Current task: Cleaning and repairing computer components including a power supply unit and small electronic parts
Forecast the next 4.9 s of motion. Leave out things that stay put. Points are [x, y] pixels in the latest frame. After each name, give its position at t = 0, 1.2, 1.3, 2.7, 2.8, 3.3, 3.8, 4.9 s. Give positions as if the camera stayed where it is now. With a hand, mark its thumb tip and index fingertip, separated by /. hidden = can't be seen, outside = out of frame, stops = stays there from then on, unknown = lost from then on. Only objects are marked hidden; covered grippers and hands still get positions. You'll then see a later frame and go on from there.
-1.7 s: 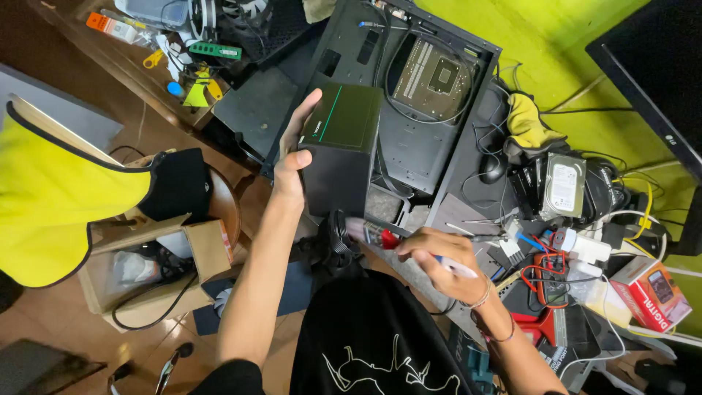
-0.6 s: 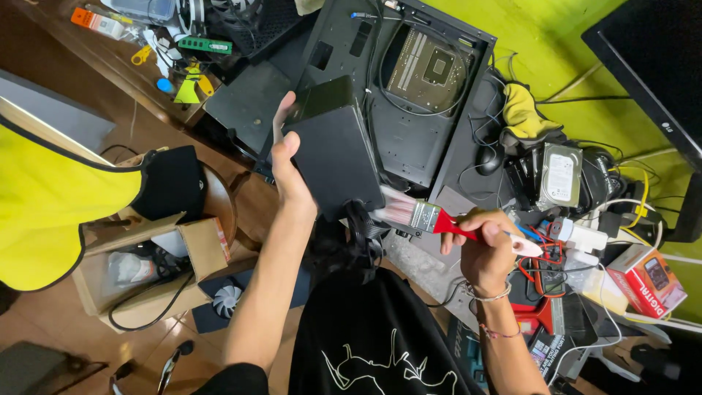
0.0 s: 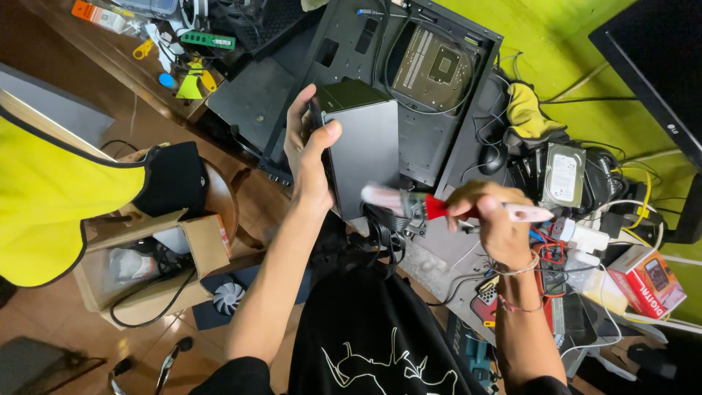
black power supply unit with cables: [358, 148] [360, 142] [357, 144] [382, 123] [397, 118] [499, 131] [519, 154] [538, 169]
paintbrush with red and white handle: [441, 206] [410, 211] [424, 206] [434, 136] [443, 135] [484, 189] hidden [462, 207]
left hand: [341, 126]/[315, 86] [353, 132]/[317, 83] [350, 129]/[314, 84] [371, 98]/[349, 57] [390, 98]/[369, 52] [508, 142]/[497, 70] [527, 169]/[521, 98] [535, 205]/[543, 130]
right hand: [484, 199]/[456, 214] [415, 216]/[419, 222] [432, 207]/[437, 229] [435, 157]/[431, 143] [450, 157]/[441, 141] [464, 206]/[470, 194] [440, 218]/[454, 203] [516, 237]/[531, 222]

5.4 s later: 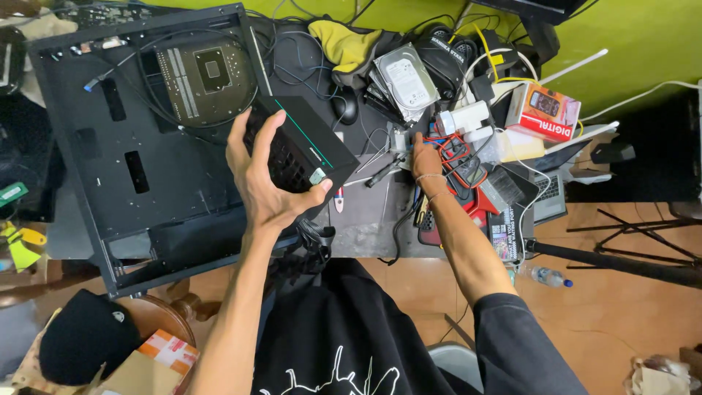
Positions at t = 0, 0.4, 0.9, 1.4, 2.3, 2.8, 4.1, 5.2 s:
black power supply unit with cables: [302, 150] [292, 154] [239, 156] [221, 143] [211, 128] [211, 130] [209, 126] [208, 123]
small blue-handled brush: [439, 138] [401, 138] [393, 160] [303, 154] [301, 149] [283, 166] [284, 158] [284, 150]
left hand: [332, 183]/[282, 113] [324, 184]/[282, 123] [227, 134]/[177, 92] [176, 102]/[157, 81] [179, 88]/[151, 60] [189, 92]/[167, 72] stops
right hand: [419, 154]/[417, 138] [413, 139]/[413, 133] [403, 159]/[381, 161] [279, 168]/[270, 163] [248, 170]/[246, 168] [216, 173]/[214, 178] [231, 180]/[229, 175] [222, 168]/[222, 166]

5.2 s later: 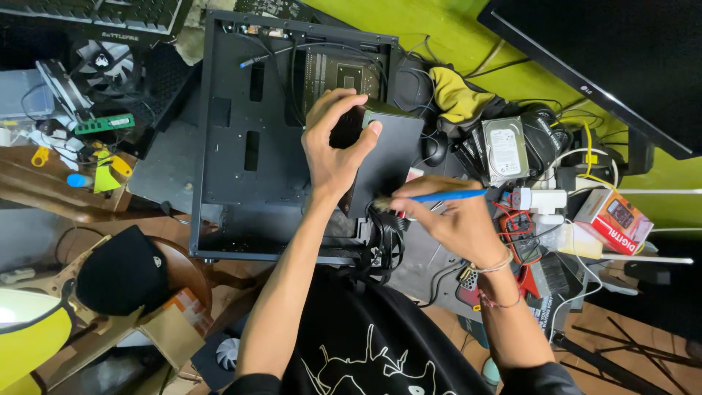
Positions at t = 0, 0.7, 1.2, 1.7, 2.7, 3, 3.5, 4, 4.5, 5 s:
black power supply unit with cables: [380, 151] [371, 153] [382, 154] [344, 186] [344, 160] [342, 159] [343, 154] [342, 153] [335, 152] [335, 152]
small blue-handled brush: [433, 197] [408, 223] [406, 226] [405, 230] [443, 220] [449, 197] [431, 195] [431, 211] [485, 220] [465, 234]
left hand: [380, 123]/[365, 98] [363, 115]/[352, 91] [394, 180]/[357, 105] [398, 186]/[357, 145] [334, 193]/[383, 159] [333, 190]/[383, 159] [333, 189]/[383, 157] [333, 188]/[384, 156] [364, 216]/[407, 138] [367, 211]/[419, 151]
right hand: [392, 201]/[395, 201] [364, 243]/[393, 217] [386, 227]/[400, 228] [370, 238]/[402, 227] [431, 193]/[407, 210] [453, 170]/[425, 175] [421, 172]/[395, 185] [425, 187]/[397, 200] [479, 198]/[467, 201] [442, 233]/[474, 217]

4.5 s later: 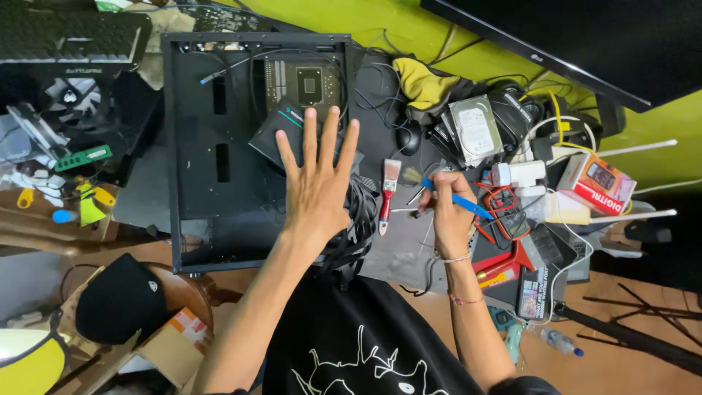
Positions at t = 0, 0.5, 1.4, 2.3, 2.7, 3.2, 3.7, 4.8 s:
black power supply unit with cables: [298, 143] [298, 143] [298, 143] [285, 234] [297, 252] [279, 282] [277, 257] [297, 233]
small blue-handled brush: [450, 195] [442, 214] [454, 220] stops
left hand: [329, 208]/[354, 124] [331, 202]/[366, 135] [332, 186]/[320, 144] [266, 305]/[176, 205] [259, 295]/[216, 226] [281, 324]/[202, 257] [266, 309]/[263, 216] [252, 280]/[230, 212]
right hand: [441, 174]/[430, 179] [422, 218]/[453, 198] [367, 190]/[358, 169] [350, 217]/[337, 211] [362, 250]/[350, 259] [362, 276]/[343, 293] [372, 240]/[349, 244] [323, 261]/[322, 195]

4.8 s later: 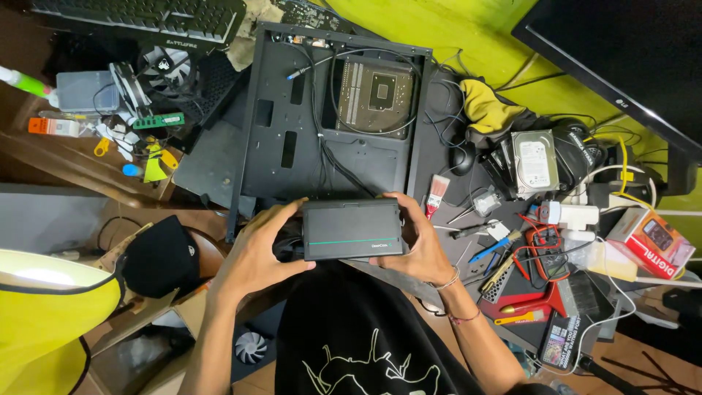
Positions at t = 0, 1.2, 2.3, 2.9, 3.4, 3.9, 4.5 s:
black power supply unit with cables: [351, 228] [318, 218] [359, 230] [369, 222] [368, 232] [361, 230] [360, 227]
left hand: [310, 264]/[301, 196] [257, 200]/[277, 200] [334, 272]/[341, 194] [340, 254]/[354, 186] [341, 266]/[355, 203] [352, 236]/[320, 223] [346, 231]/[316, 235]
right hand: [374, 260]/[386, 197] [363, 228]/[372, 184] [381, 268]/[387, 214] [375, 259]/[391, 215] [382, 268]/[399, 211] [388, 268]/[389, 213] [384, 255]/[389, 211]

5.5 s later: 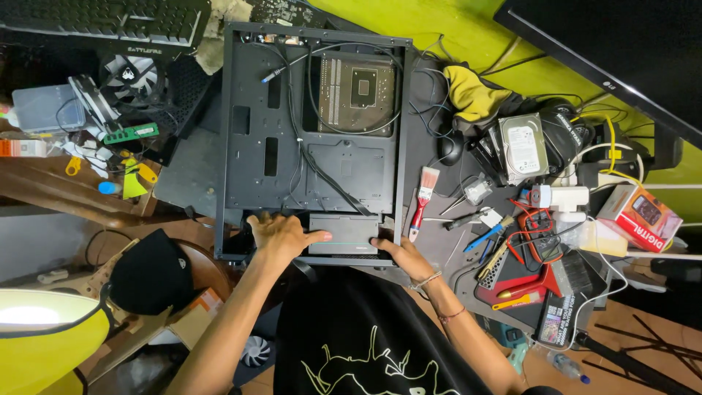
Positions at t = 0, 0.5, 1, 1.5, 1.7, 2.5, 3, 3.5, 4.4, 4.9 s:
black power supply unit with cables: [343, 234] [345, 232] [346, 232] [358, 236] [358, 236] [371, 248] [382, 238] [387, 233] [388, 234] [395, 228]
left hand: [330, 233]/[294, 235] [315, 238]/[293, 239] [305, 223]/[300, 226] [318, 246]/[320, 234] [323, 239]/[321, 236] [358, 254]/[327, 247] [369, 245]/[339, 230] [371, 246]/[347, 228] [374, 239]/[344, 226] [446, 268]/[431, 281]
right hand: [369, 237]/[376, 236] [370, 242]/[373, 225] [374, 242]/[378, 219] [384, 245]/[384, 234] [385, 244]/[386, 231] [406, 246]/[396, 241] [400, 258]/[397, 238] [396, 265]/[401, 239] [399, 265]/[401, 239] [452, 281]/[448, 292]

